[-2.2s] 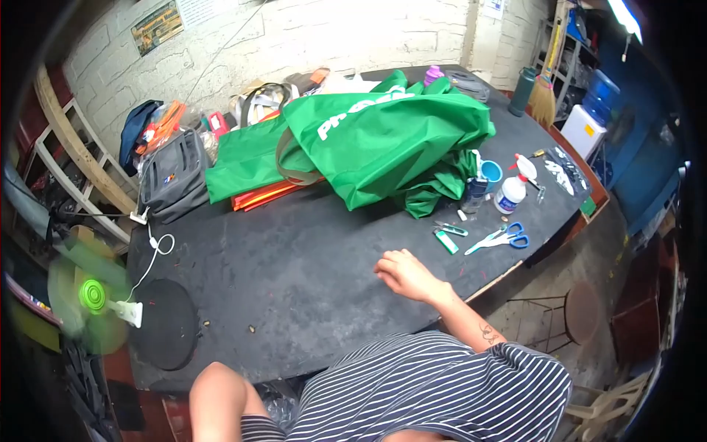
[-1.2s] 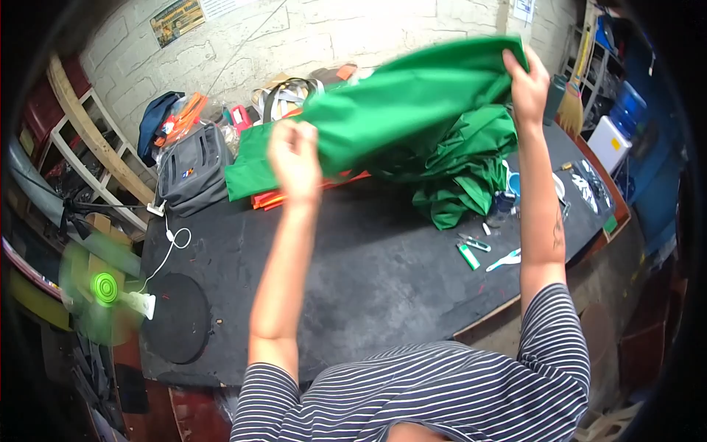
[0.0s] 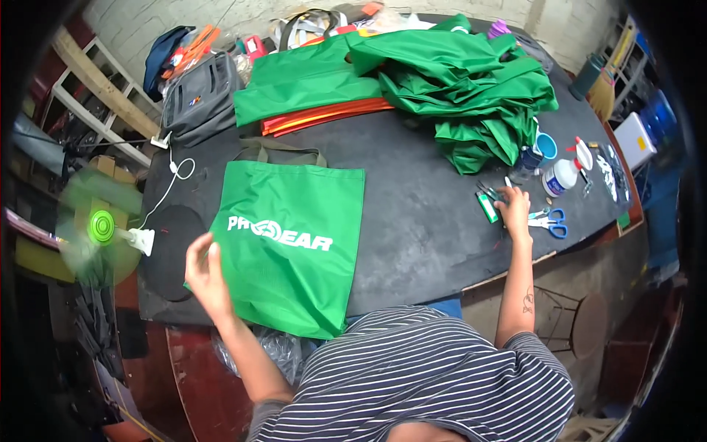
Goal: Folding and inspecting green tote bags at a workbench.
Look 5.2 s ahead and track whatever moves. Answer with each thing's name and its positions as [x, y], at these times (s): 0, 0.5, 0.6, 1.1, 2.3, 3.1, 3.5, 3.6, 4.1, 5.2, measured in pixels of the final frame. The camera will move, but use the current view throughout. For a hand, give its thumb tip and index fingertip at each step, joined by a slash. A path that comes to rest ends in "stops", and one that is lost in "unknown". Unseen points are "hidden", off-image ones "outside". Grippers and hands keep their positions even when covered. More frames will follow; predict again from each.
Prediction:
green tote bag with white logo: [285, 245] [277, 240] [278, 238] [298, 222] stops
small green thread snips: [490, 192] [510, 193] [514, 201] [405, 183] [395, 209] [401, 208] [396, 209] [396, 208] [417, 191] [423, 195]
left hand: [216, 242]/[212, 233] [363, 188]/[354, 170] [359, 186]/[356, 167] [362, 205]/[360, 175] [374, 215]/[371, 205] [371, 215]/[370, 203] [370, 215]/[367, 203] [370, 214]/[367, 203] [370, 211]/[365, 209] [400, 227]/[399, 198]
right hand: [500, 206]/[503, 192] [523, 206]/[521, 200] [513, 204]/[509, 195] [388, 192]/[388, 176] [391, 215]/[395, 205] [394, 211]/[398, 203] [389, 214]/[392, 204] [389, 214]/[391, 204] [400, 198]/[409, 177] [417, 203]/[420, 185]

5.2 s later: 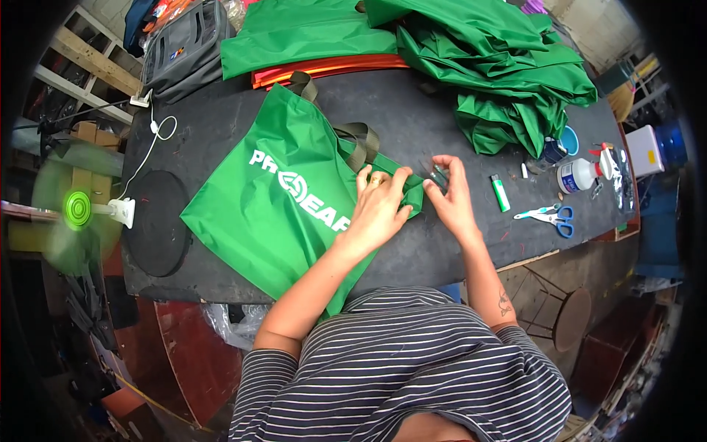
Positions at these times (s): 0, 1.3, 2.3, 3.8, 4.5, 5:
small green thread snips: [437, 177] [446, 200] [422, 193] [418, 208] [437, 188] [445, 201]
left hand: [408, 208]/[410, 176] [397, 198]/[398, 192] [393, 191]/[392, 185] [385, 201]/[385, 199] [411, 211]/[405, 198] [414, 217]/[406, 204]
right hand: [429, 183]/[435, 163] [436, 201]/[441, 186] [420, 196]/[425, 186] [414, 209]/[418, 202] [415, 192]/[419, 175] [436, 202]/[446, 191]

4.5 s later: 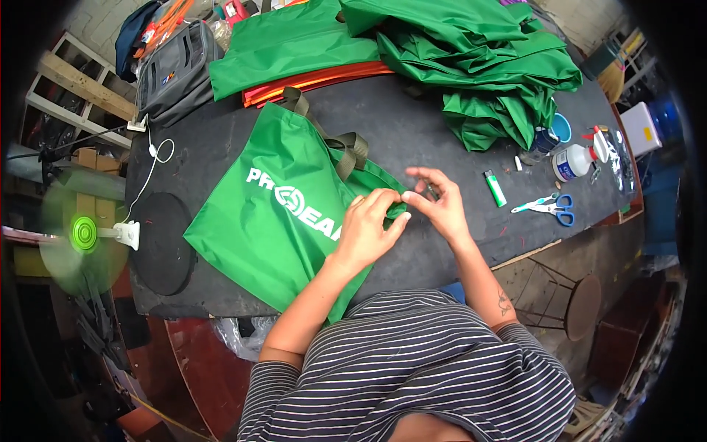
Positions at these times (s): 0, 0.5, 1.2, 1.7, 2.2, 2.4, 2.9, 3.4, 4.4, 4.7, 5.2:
green tote bag with white logo: [294, 207] [294, 207] [293, 207] [293, 206] [293, 206] [292, 206] [312, 212] [311, 213] [326, 213] [330, 207] [337, 203]
small green thread snips: [430, 190] [438, 202] [431, 198] [437, 196] [433, 196] [444, 189] [392, 163] [413, 164] [436, 155] [359, 257] [408, 212]
left hand: [404, 215]/[397, 203] [408, 221]/[399, 209] [410, 222]/[402, 209] [409, 222]/[403, 209] [411, 222]/[404, 210] [410, 221]/[403, 209] [412, 283]/[417, 272] [381, 216]/[373, 190] [193, 268]/[204, 261] [206, 172]/[197, 157] [324, 116]/[325, 94]
right hand: [407, 196]/[411, 178] [430, 203]/[438, 192] [426, 201]/[432, 193] [430, 198]/[435, 190] [426, 199]/[434, 192] [433, 188]/[440, 181] [375, 178]/[376, 155] [394, 178]/[396, 155] [406, 162]/[411, 138] [353, 269]/[335, 255] [394, 230]/[384, 203]

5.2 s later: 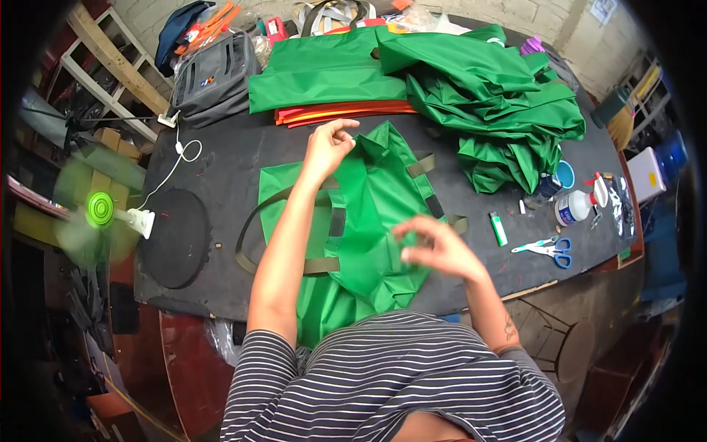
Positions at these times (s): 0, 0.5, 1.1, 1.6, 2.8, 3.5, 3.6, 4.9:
green tote bag with white logo: [351, 227] [359, 227] [353, 232] [354, 234] [353, 229] [347, 232] [345, 233] [339, 240]
small green thread snips: [418, 241] [437, 150] [406, 184] [400, 185] [421, 180] [406, 193] [403, 194] [365, 199]
left hand: [350, 145]/[354, 124] [359, 174]/[366, 155] [375, 186]/[376, 159] [376, 184]/[374, 161] [384, 165]/[384, 157] [369, 207]/[359, 187] [367, 208]/[358, 189] [335, 196]/[339, 198]
right hand: [403, 256]/[397, 231] [422, 153]/[427, 145] [402, 190]/[410, 179] [393, 186]/[402, 177] [409, 180]/[416, 170] [395, 197]/[406, 179] [393, 198]/[404, 179] [359, 206]/[366, 191]

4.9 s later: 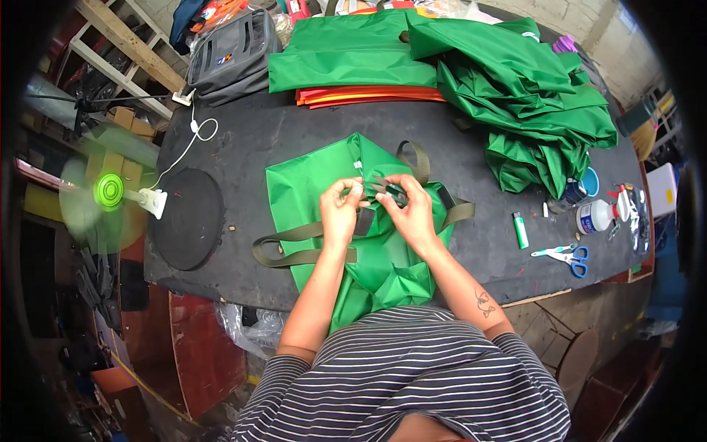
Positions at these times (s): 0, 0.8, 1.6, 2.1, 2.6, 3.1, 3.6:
green tote bag with white logo: [359, 230] [360, 228] [374, 214] [365, 213] stops
small green thread snips: [389, 189] [401, 184] [460, 139] [421, 168] [413, 161] [411, 154] [420, 150]
left hand: [358, 184]/[362, 186] [352, 175]/[353, 177] [370, 161]/[371, 154] [367, 116]/[363, 135] [367, 122]/[367, 137] [373, 121]/[370, 140] [386, 125]/[385, 130]
right hand: [382, 196]/[391, 181] [395, 191]/[402, 171] [440, 144]/[445, 134] [420, 174]/[431, 156] [410, 167]/[404, 159] [410, 159]/[404, 154] [417, 159]/[421, 140]

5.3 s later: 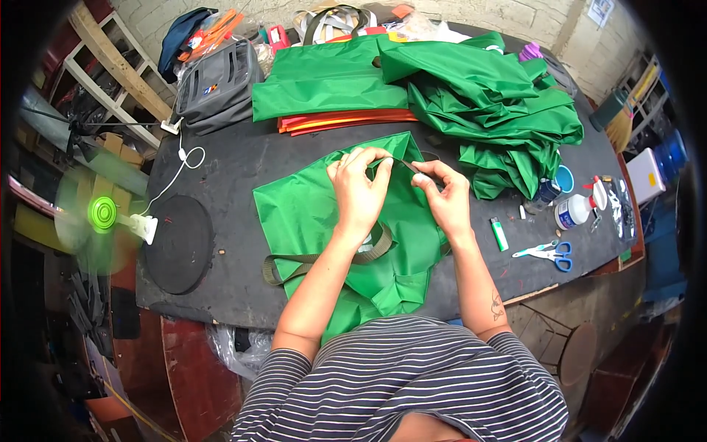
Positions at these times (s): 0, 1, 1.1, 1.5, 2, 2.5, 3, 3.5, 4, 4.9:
green tote bag with white logo: [353, 230] [360, 241] [356, 244] [356, 244] [356, 237] [291, 88] [315, 90] [350, 110] outside [113, 69]
small green thread snips: [418, 171] [484, 236] [488, 241] stops
left hand: [390, 161]/[387, 159] [290, 248]/[294, 226] [283, 243]/[282, 219] [262, 276]/[262, 275] [323, 348]/[303, 312] [192, 228]/[146, 200] [130, 89]/[170, 88] [180, 102]/[194, 113] unknown
right hand: [417, 178]/[414, 164] [442, 249]/[446, 210] [428, 283]/[419, 235] [503, 254]/[499, 230] [288, 181]/[273, 168] outside outside outside/[414, 4] unknown

